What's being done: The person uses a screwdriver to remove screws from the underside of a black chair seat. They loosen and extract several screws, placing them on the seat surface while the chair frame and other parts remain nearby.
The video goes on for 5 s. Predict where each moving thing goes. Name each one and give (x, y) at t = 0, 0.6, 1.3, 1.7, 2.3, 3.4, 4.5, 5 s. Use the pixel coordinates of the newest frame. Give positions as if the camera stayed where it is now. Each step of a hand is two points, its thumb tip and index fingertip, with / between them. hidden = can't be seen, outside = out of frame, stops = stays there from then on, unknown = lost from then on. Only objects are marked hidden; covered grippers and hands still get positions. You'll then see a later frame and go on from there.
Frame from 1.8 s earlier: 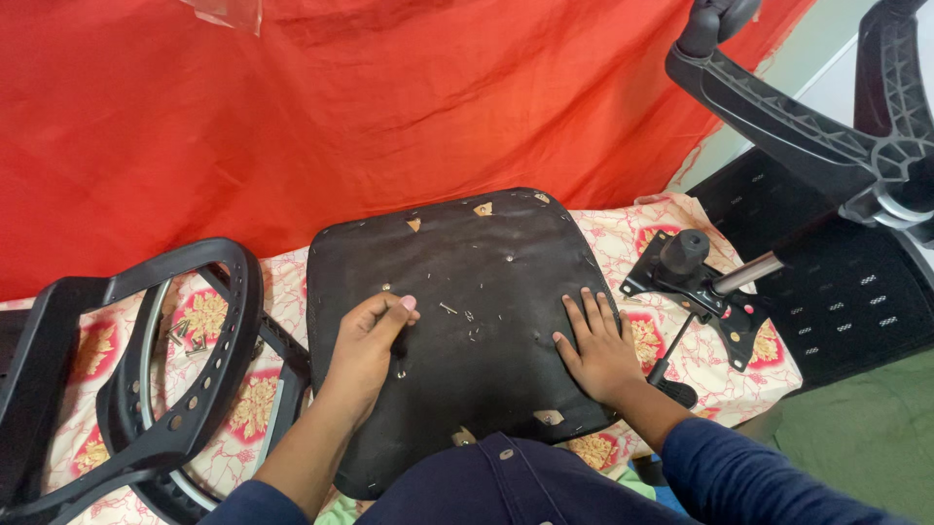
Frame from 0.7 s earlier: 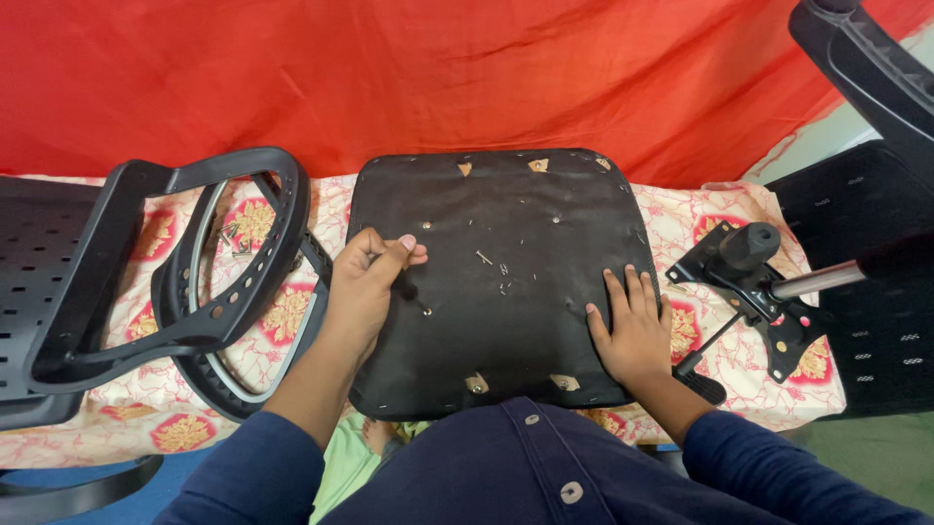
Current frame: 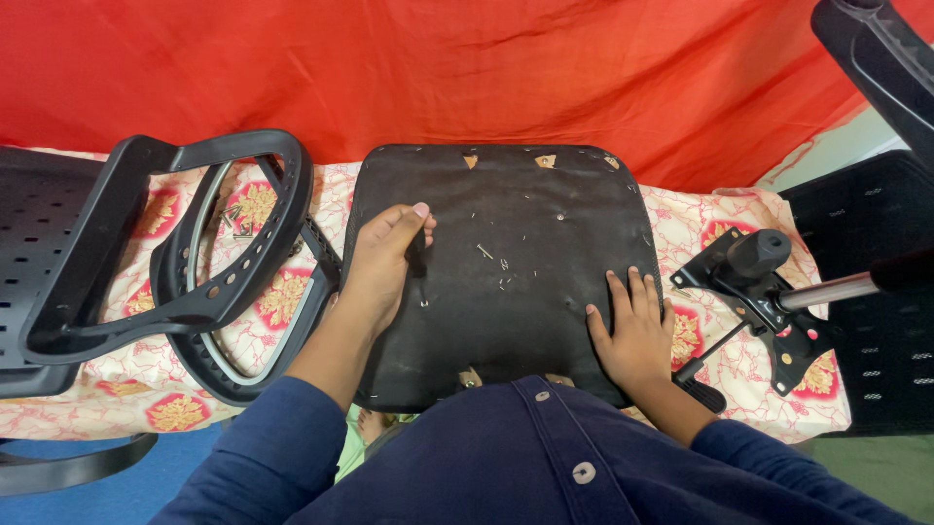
black-handled screwdriver: (417, 260) (421, 277) (419, 278) (405, 274) (407, 284) (406, 274) (394, 273) (393, 267)
left hand: (421, 209)/(431, 225) (429, 217)/(420, 237) (427, 224)/(414, 242) (389, 230)/(412, 245) (402, 237)/(390, 258) (418, 227)/(407, 244) (381, 206)/(390, 236) (376, 205)/(389, 234)

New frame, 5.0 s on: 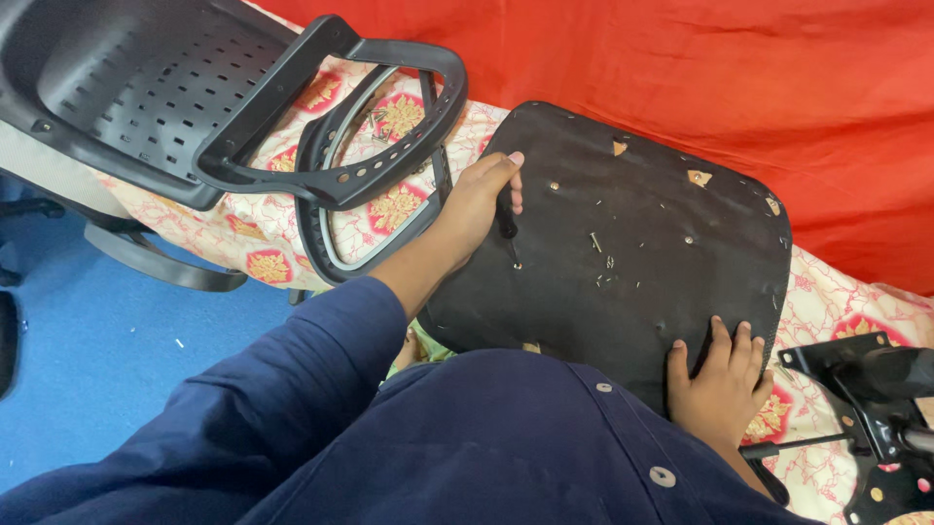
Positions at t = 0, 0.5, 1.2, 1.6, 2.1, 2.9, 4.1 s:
black-handled screwdriver: (506, 223) (532, 232) (525, 233) (518, 238) (512, 229) (511, 232) (518, 237)
left hand: (516, 159)/(515, 191) (566, 184)/(549, 206) (547, 176)/(560, 206) (552, 187)/(522, 203) (528, 162)/(534, 198) (538, 172)/(525, 211) (538, 178)/(548, 214)

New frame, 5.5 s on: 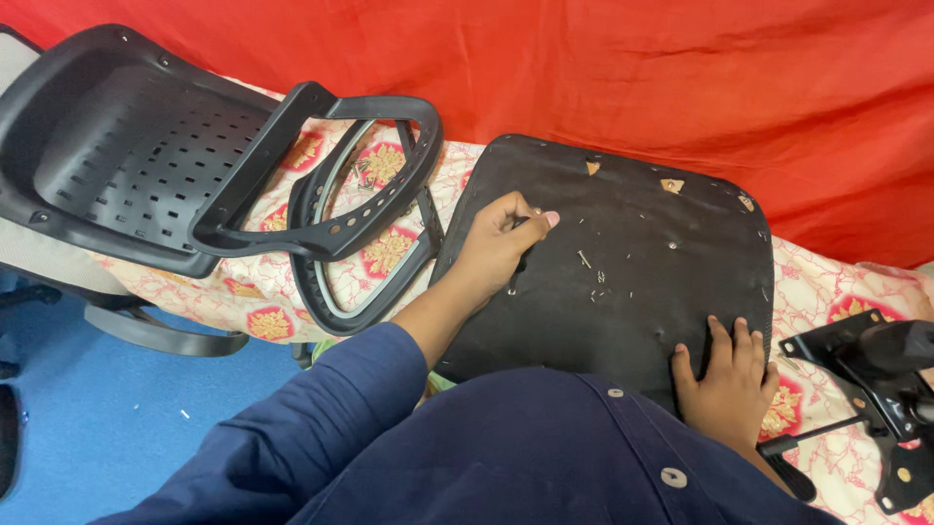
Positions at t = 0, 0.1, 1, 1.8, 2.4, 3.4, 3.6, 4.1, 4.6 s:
black-handled screwdriver: (520, 262) (519, 260) (541, 239) (520, 258) (507, 253) (515, 258) (517, 250) (518, 258) (523, 260)
left hand: (554, 218)/(532, 230) (552, 220)/(533, 230) (577, 240)/(546, 242) (550, 224)/(541, 239) (513, 202)/(514, 224) (535, 201)/(529, 229) (524, 198)/(538, 217) (531, 200)/(525, 222) (529, 226)/(533, 241)

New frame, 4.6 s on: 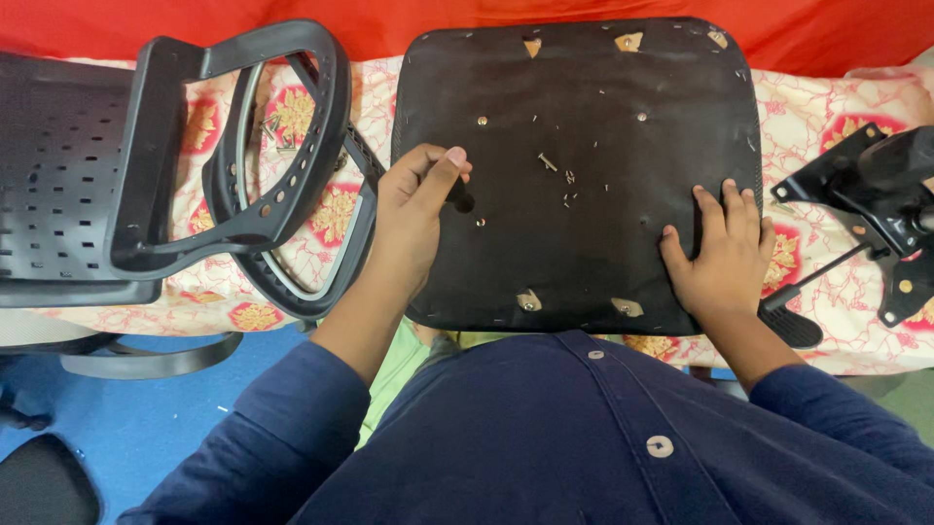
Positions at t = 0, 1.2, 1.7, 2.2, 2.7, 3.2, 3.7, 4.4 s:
black-handled screwdriver: (461, 197) (473, 194) (480, 191) (456, 172) (494, 171) (467, 202) (474, 213) (481, 209)
left hand: (456, 155)/(467, 171) (479, 138)/(473, 158) (477, 140)/(498, 161) (506, 153)/(466, 163) (519, 183)/(525, 145) (472, 259)/(463, 228) (473, 307)/(434, 210) (473, 307)/(439, 211)
right hand: (667, 234)/(701, 191) (667, 233)/(698, 190) (669, 232)/(701, 190) (655, 225)/(685, 189) (453, 189)/(483, 146) (464, 201)/(468, 175) (458, 202)/(471, 182) (467, 219)/(488, 170)

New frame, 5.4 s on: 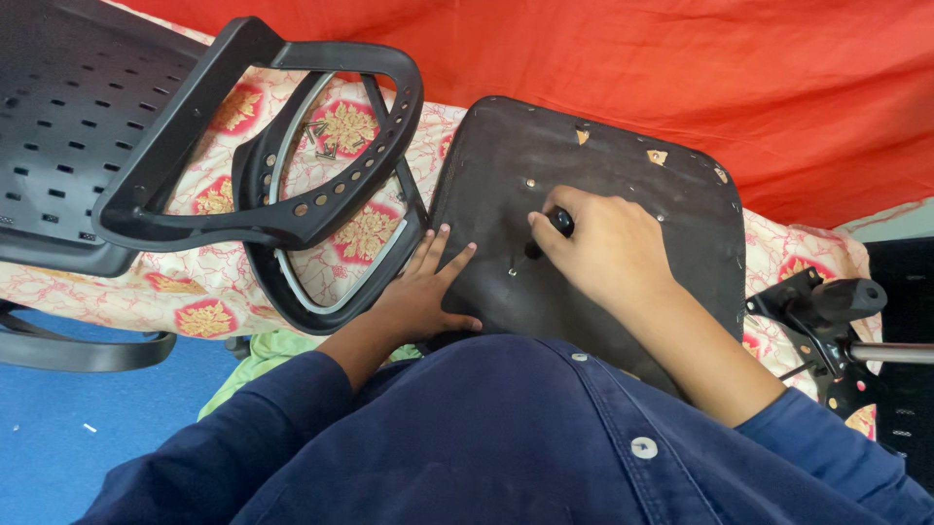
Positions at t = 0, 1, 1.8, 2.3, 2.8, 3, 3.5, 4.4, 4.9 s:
black-handled screwdriver: (543, 238) (543, 232) (548, 238) (551, 241) (550, 240) (544, 239) (536, 250) (500, 230) (499, 225)
left hand: (478, 333)/(473, 245) (481, 322)/(471, 246) (474, 312)/(470, 257) (472, 313)/(468, 254) (495, 197)/(500, 223) (537, 103)/(554, 132) (653, 150)/(616, 164) (569, 137)/(549, 181) (547, 124)/(517, 160)
right hand: (534, 222)/(552, 225) (527, 236)/(546, 210) (539, 241)/(554, 212) (541, 242)/(559, 207) (543, 243)/(549, 201) (540, 251)/(559, 205) (546, 253)/(548, 218) (636, 305)/(652, 269) (632, 312)/(649, 278)

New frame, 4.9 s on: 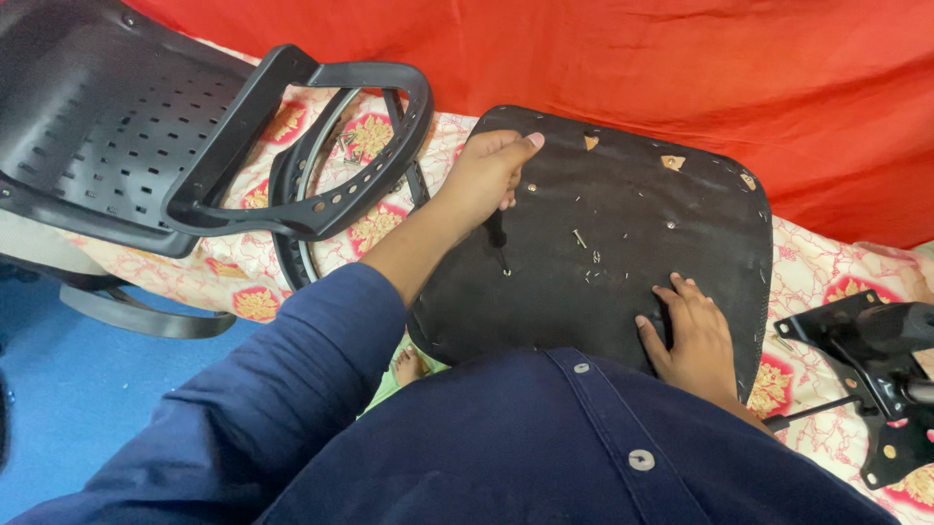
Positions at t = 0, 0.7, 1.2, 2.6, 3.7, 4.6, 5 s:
black-handled screwdriver: (496, 230) (509, 245) (510, 237) (518, 237) (512, 209) (500, 233) (505, 222)
left hand: (539, 134)/(512, 169) (580, 168)/(539, 209) (572, 158)/(542, 194) (547, 204)/(549, 224) (552, 197)/(526, 207) (524, 197)/(512, 210) (507, 166)/(523, 202)
right hand: (640, 321)/(660, 288) (633, 321)/(657, 291) (653, 309)/(690, 285) (655, 310)/(691, 285) stops

